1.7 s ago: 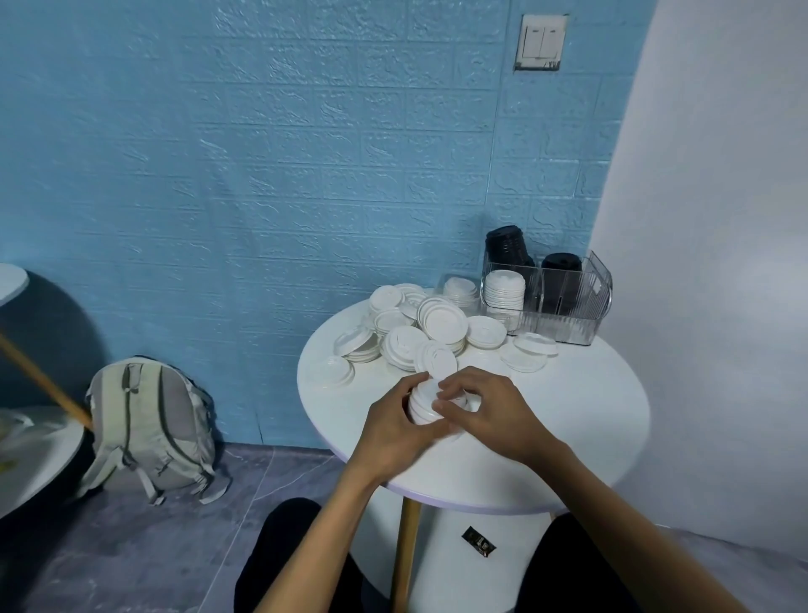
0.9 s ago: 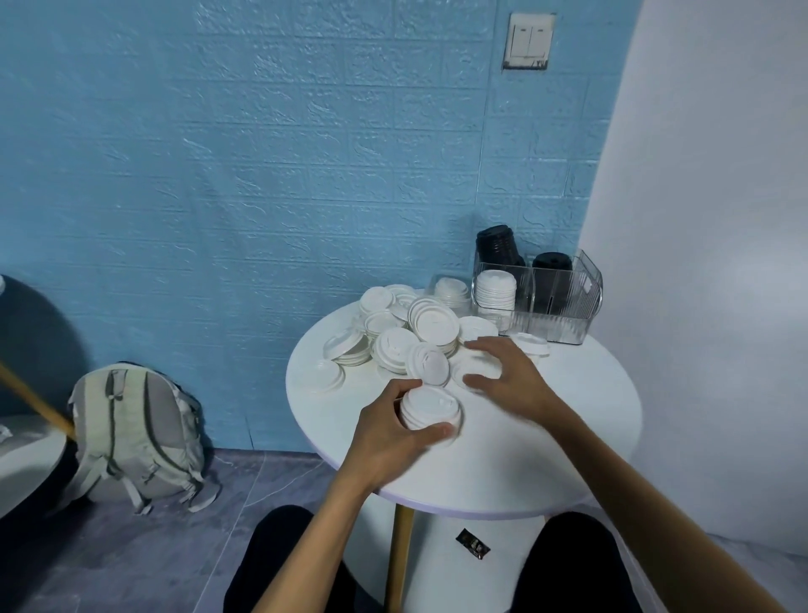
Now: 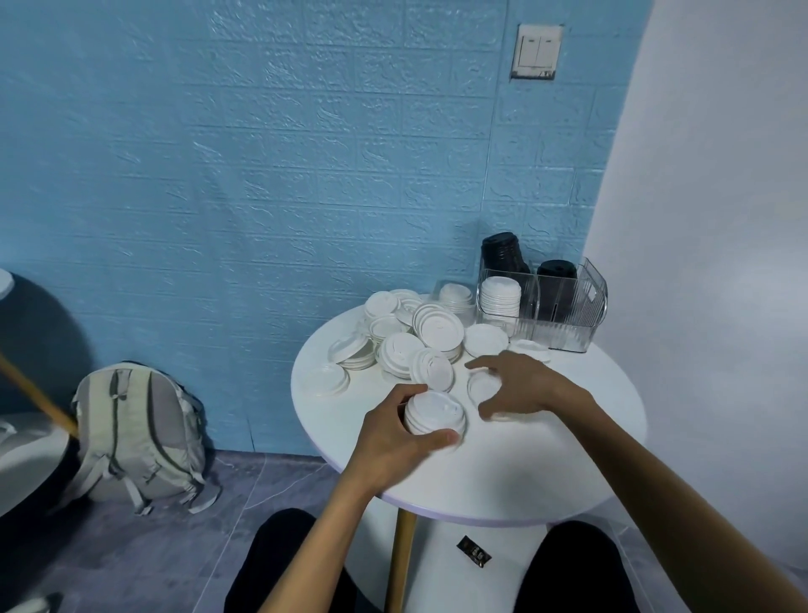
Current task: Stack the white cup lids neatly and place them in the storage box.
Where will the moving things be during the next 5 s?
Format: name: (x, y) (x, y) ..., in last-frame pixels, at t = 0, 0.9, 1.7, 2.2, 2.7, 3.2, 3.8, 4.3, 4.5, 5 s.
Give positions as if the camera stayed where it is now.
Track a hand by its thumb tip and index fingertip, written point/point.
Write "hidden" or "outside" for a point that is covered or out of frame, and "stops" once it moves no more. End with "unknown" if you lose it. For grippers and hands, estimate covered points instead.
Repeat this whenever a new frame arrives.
white cup lid: (486, 389) (435, 401) (434, 404) hidden hidden hidden hidden hidden hidden hidden
white cup lid: (432, 370) (432, 370) (432, 370) (437, 361) (445, 375) (436, 399) (433, 399) hidden hidden hidden
white cup lid: (401, 351) (401, 351) (401, 351) (401, 351) (401, 351) (401, 351) (401, 351) (401, 351) (394, 351) (414, 330)
left hand: (455, 440)/(427, 392) (457, 436)/(429, 384) (452, 430)/(431, 393) (455, 429)/(431, 391) (455, 428)/(421, 376) (454, 437)/(427, 382) (456, 434)/(428, 387) (452, 431)/(425, 388) stops
right hand: (478, 412)/(466, 361) (428, 425)/(433, 399) (422, 416)/(437, 406) (405, 373)/(438, 346) (435, 395)/(446, 354) (420, 418)/(426, 389) (424, 424)/(426, 390) (391, 354)/(404, 333) (379, 383)/(383, 324) (396, 364)/(405, 312)

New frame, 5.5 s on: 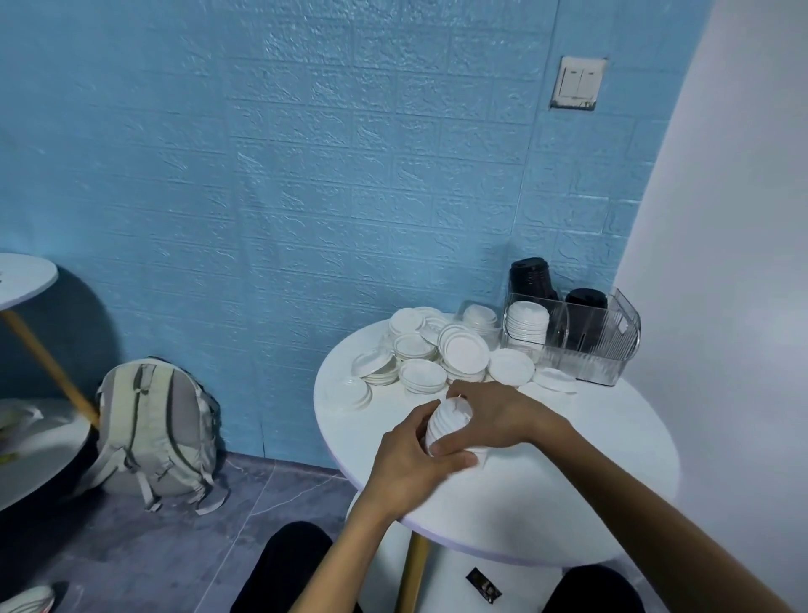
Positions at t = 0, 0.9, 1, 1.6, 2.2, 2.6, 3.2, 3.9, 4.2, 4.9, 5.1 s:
stack of white cup lids: (452, 437) (438, 426) (439, 427) (435, 426) (438, 426) (441, 429) (444, 431) (440, 432) (441, 434) (453, 435) (453, 434)
white cup lid: (423, 375) (423, 375) (423, 375) (423, 375) (419, 368) (451, 374) (461, 396) (447, 412) (447, 417) hidden hidden
left hand: (479, 462)/(448, 402) (463, 472)/(451, 396) (463, 471)/(451, 396) (454, 443)/(431, 397) (457, 445)/(434, 399) (462, 449)/(435, 401) (465, 452)/(434, 392) (474, 452)/(447, 410) stops
right hand: (432, 450)/(443, 406) (417, 439)/(438, 412) (417, 439)/(438, 415) (411, 370)/(424, 343) (403, 387)/(419, 343) (438, 379)/(453, 354) (462, 415)/(474, 380) (426, 408)/(424, 389) (427, 416)/(424, 398) (463, 394)/(457, 379) (524, 399)/(537, 384)

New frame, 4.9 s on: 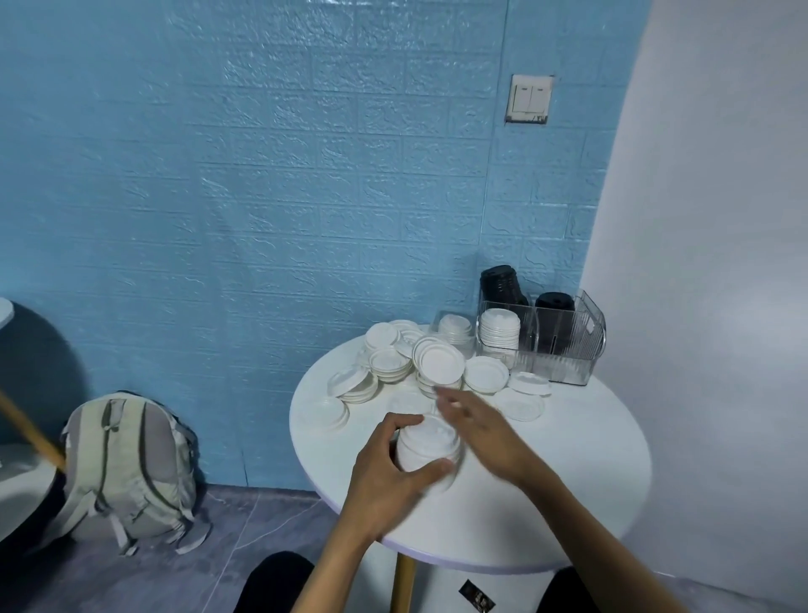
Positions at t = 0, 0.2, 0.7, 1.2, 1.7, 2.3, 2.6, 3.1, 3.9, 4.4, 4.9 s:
white cup lid: (519, 403) (516, 401) (504, 425) (455, 397) (433, 426) (428, 433) (429, 435) hidden hidden hidden hidden
white cup lid: (410, 404) (410, 404) (410, 404) (410, 404) (410, 404) (410, 404) (410, 404) (410, 404) (461, 428) (429, 432) (427, 432)
left hand: (452, 466)/(423, 423) (449, 466)/(422, 421) (448, 466)/(420, 422) (449, 466)/(422, 415) (451, 466)/(415, 397) (442, 454)/(422, 415) (441, 454)/(420, 416) (438, 461)/(419, 425) (443, 462)/(419, 424) (449, 465)/(413, 409) (447, 465)/(419, 415)
right hand: (437, 406)/(432, 392) (499, 406)/(511, 389) (496, 434)/(503, 437) (459, 380)/(472, 385) (432, 411)/(436, 407) (425, 427)/(419, 411) (427, 427)/(421, 412) (434, 416)/(417, 400) (465, 441)/(475, 435) (432, 443)/(429, 431) (427, 447)/(429, 439)

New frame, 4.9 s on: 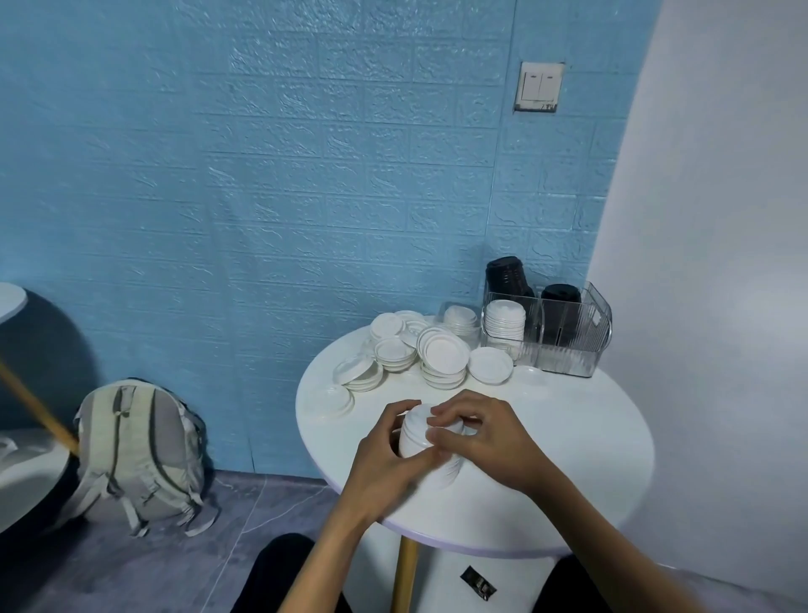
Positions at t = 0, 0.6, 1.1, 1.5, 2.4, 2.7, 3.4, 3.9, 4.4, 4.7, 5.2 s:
stack of white cup lids: (431, 444) (431, 445) (446, 443) (447, 445) (451, 443) (453, 443) (451, 443) (448, 444) (449, 444) (449, 443) (455, 444)
white cup lid: (332, 401) (332, 401) (332, 401) (337, 405) (453, 419) (456, 419) (454, 421) hidden hidden hidden hidden
white cup lid: (353, 368) (353, 368) (353, 368) (353, 368) (353, 368) (353, 368) (353, 368) (353, 368) (368, 370) (392, 355) (455, 418)
left hand: (450, 452)/(423, 404) (454, 454)/(421, 407) (341, 400)/(309, 379) (357, 411)/(335, 393) (467, 438)/(462, 411) (474, 437)/(468, 412) (473, 442)/(469, 416) (375, 354)/(356, 342) (388, 362)/(369, 358) (416, 355)/(403, 340) (491, 439)/(475, 402)
right hand: (431, 434)/(433, 427) (426, 441)/(428, 416) (440, 453)/(444, 412) (442, 459)/(453, 403) (439, 462)/(464, 391) (441, 461)/(463, 389) (441, 457)/(452, 407) (441, 453)/(450, 406) (441, 453)/(451, 406) (440, 451)/(454, 398) (444, 459)/(465, 387)

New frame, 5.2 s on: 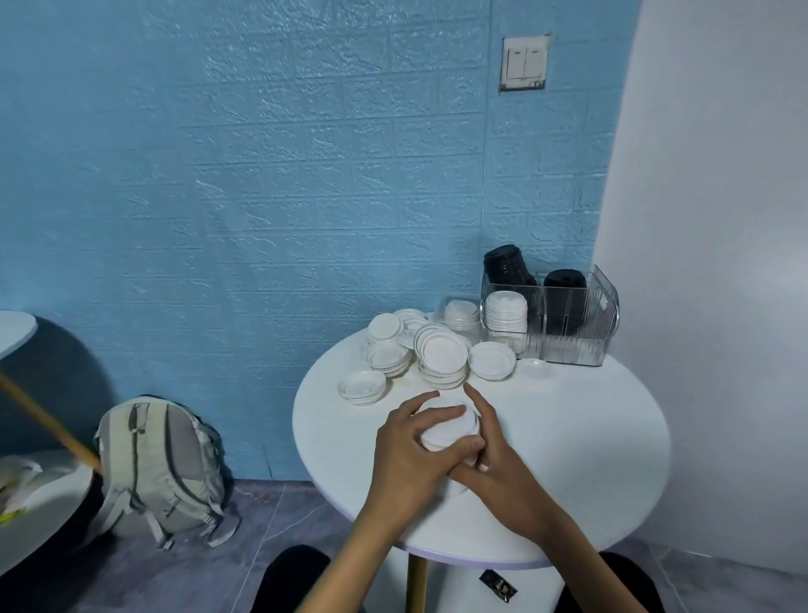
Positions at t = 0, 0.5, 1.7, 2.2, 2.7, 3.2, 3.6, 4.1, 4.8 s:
white cup lid: (362, 386) (362, 386) (369, 389) (386, 386) (378, 381) (444, 414) (443, 418) (442, 421) hidden
left hand: (486, 443)/(469, 405) (475, 433)/(462, 405) (399, 379)/(386, 385) (407, 401)/(382, 365) (393, 378)/(375, 342) (457, 440)/(433, 407) (452, 445)/(435, 428) (455, 447)/(442, 418) (422, 408)/(417, 382)
right hand: (441, 465)/(459, 388) (440, 466)/(448, 403) (433, 464)/(449, 403) (431, 463)/(449, 403) (429, 464)/(448, 402) (429, 466)/(462, 390) (431, 464)/(448, 402) stops

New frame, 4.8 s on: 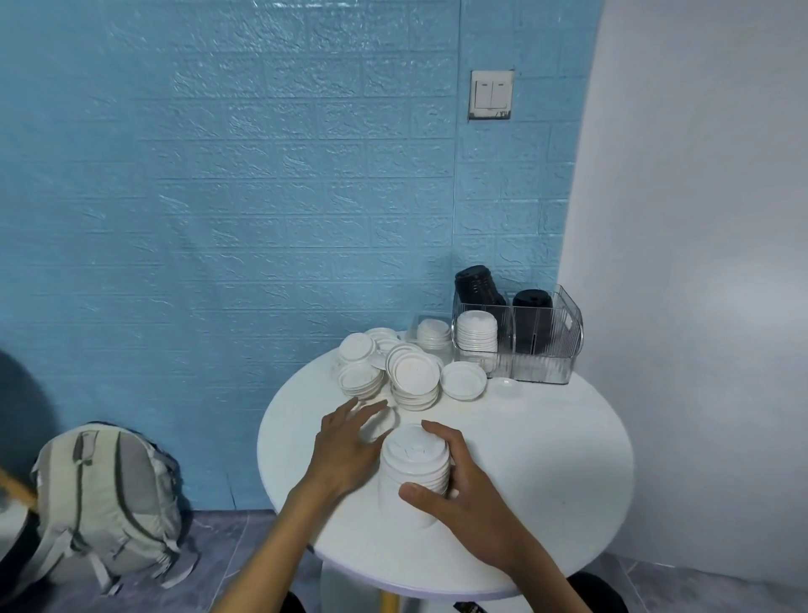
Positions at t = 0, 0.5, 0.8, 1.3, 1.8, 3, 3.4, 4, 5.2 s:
stack of white cup lids: (414, 471) (413, 473) (414, 473) (417, 473) (414, 470) (426, 464) (427, 464) (427, 464) (434, 467)
white cup lid: (375, 423) (370, 439) (367, 403) (417, 443) (415, 444) hidden hidden hidden hidden
small bunch of white cup lids: (414, 372) (414, 372) (414, 372) (414, 372) (414, 372) (427, 369) (422, 370) (392, 377) (407, 392)
left hand: (393, 431)/(389, 404) (388, 456)/(384, 435) (399, 431)/(374, 367) (444, 466)/(398, 427) (426, 461)/(419, 444) (453, 389)/(423, 352) (440, 389)/(421, 350) (411, 363)/(406, 341) (446, 398)/(403, 374)
right hand: (401, 491)/(420, 429) (400, 492)/(420, 431) (400, 492)/(420, 427) (401, 492)/(438, 412) (402, 490)/(420, 428) (412, 479)/(437, 424) (412, 478)/(439, 421) (412, 479)/(439, 423) (409, 477)/(441, 414)

